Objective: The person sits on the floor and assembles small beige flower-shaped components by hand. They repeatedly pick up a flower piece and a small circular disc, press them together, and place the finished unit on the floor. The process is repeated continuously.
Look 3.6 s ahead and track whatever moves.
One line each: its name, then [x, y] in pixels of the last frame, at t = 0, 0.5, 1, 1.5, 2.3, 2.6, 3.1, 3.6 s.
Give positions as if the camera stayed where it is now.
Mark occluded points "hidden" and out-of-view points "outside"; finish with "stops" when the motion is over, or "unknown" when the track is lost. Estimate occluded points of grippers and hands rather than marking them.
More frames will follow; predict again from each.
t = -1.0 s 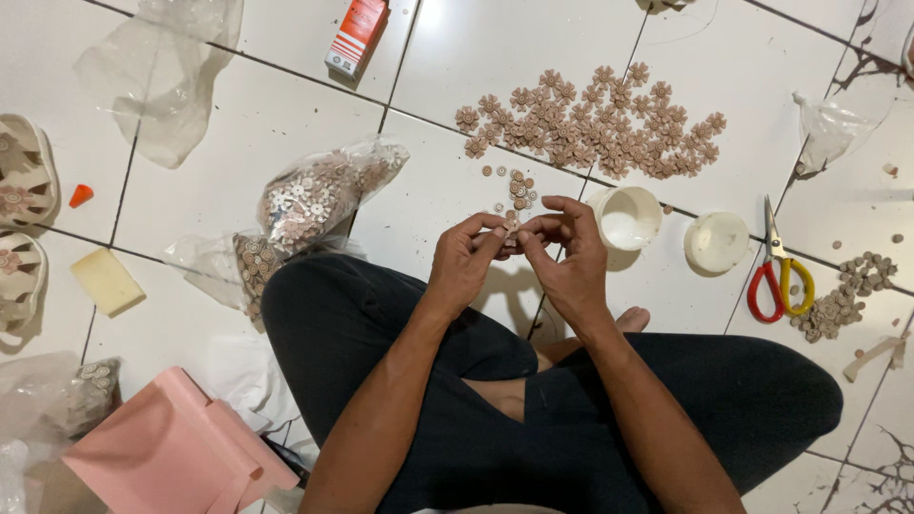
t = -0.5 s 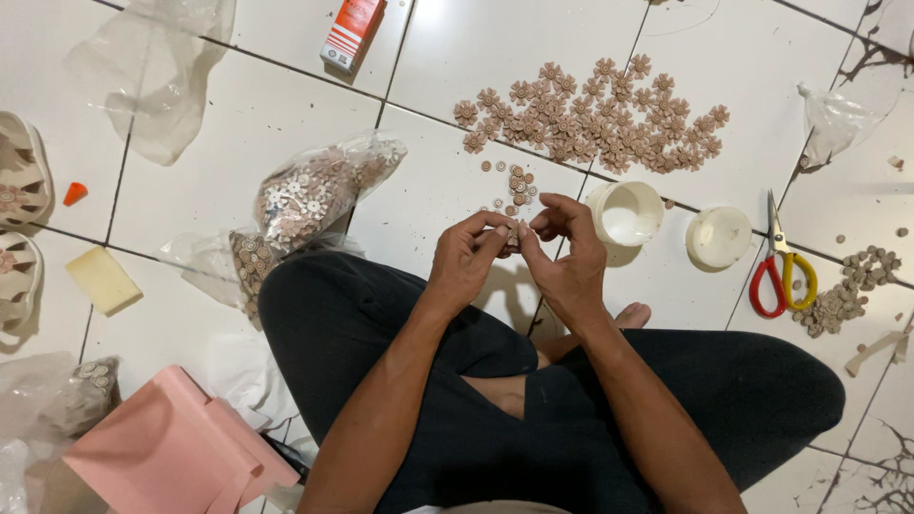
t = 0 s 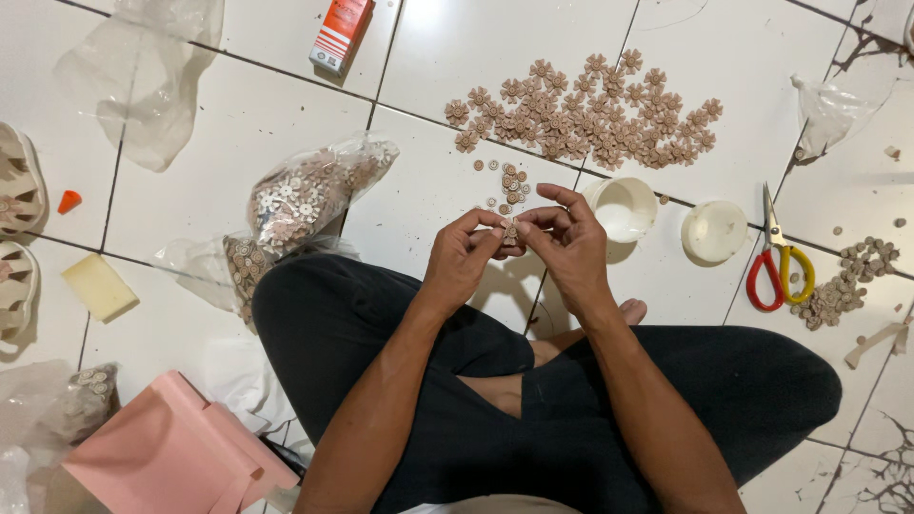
small beige flower piece: [510, 231] [508, 233] [511, 234] [508, 232] [505, 239] [505, 236] [504, 236] [490, 224]

